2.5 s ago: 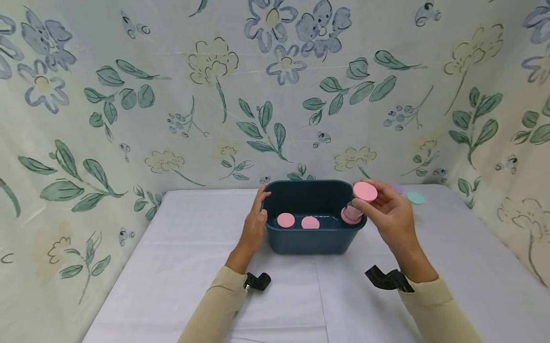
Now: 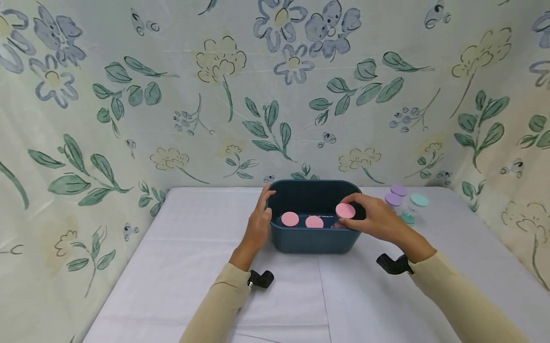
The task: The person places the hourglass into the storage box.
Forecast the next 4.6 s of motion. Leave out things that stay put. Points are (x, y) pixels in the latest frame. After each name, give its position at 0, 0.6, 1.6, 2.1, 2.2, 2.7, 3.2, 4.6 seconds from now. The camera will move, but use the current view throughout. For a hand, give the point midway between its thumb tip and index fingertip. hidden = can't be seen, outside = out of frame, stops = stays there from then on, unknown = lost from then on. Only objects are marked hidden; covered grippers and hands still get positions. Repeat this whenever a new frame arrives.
right hand: (346, 213) (345, 217) (344, 221) (344, 222) (344, 222) (342, 219) (342, 213) (367, 194)

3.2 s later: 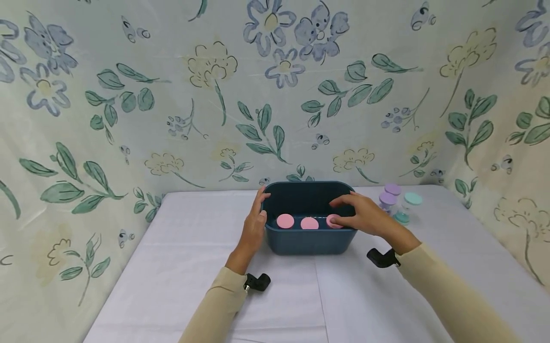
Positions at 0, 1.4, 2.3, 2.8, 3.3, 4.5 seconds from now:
right hand: (335, 212) (359, 194) (386, 186) (397, 185) (398, 189) (397, 195)

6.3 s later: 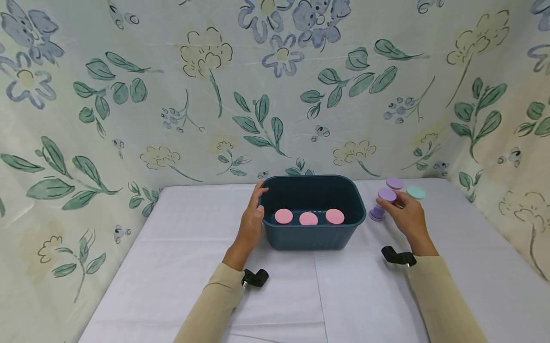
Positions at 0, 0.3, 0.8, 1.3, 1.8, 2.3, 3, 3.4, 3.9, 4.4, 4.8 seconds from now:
purple hourglass: (382, 204) (383, 204) (385, 202) (387, 197) (389, 193) (391, 191) (391, 190) (389, 191) (388, 189) (377, 183) (359, 181)
right hand: (391, 195) (391, 194) (394, 190) (396, 185) (398, 180) (398, 179) (397, 178) (397, 177) (395, 174) (383, 169) (364, 167)

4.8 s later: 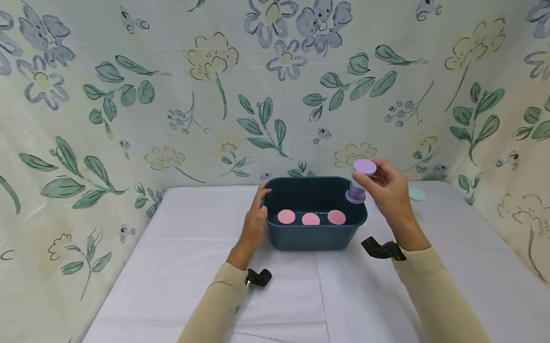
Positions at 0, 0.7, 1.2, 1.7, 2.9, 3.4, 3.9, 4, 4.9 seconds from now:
purple hourglass: (360, 181) (332, 182) (316, 185) (303, 188) hidden (291, 196) (289, 200) stops
right hand: (365, 167) (337, 168) (318, 171) (304, 175) unknown

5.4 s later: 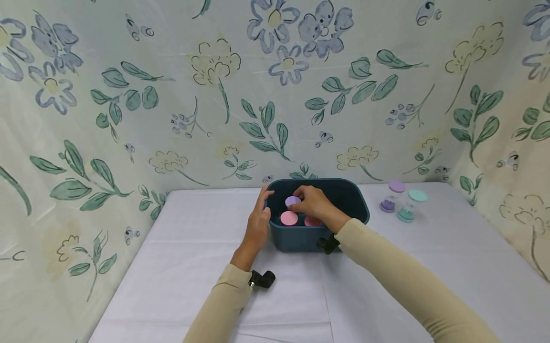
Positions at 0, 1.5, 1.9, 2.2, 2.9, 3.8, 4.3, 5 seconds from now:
right hand: (296, 202) (300, 191) (309, 189) (315, 188) (345, 180) (387, 178) (403, 179) (431, 180)

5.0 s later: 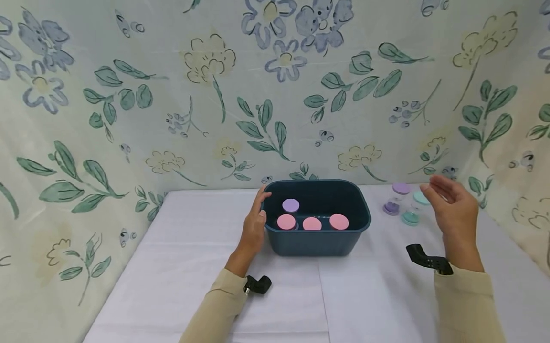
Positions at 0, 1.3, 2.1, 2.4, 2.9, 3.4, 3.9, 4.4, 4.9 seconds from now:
mint green hourglass: (416, 209) (416, 209) (416, 209) (416, 209) (420, 209) (418, 210) (419, 206) (423, 196) (414, 193)
right hand: (436, 181) (438, 195) (434, 196) (433, 196) (430, 198) (427, 199) (429, 194) (431, 183) (427, 179)

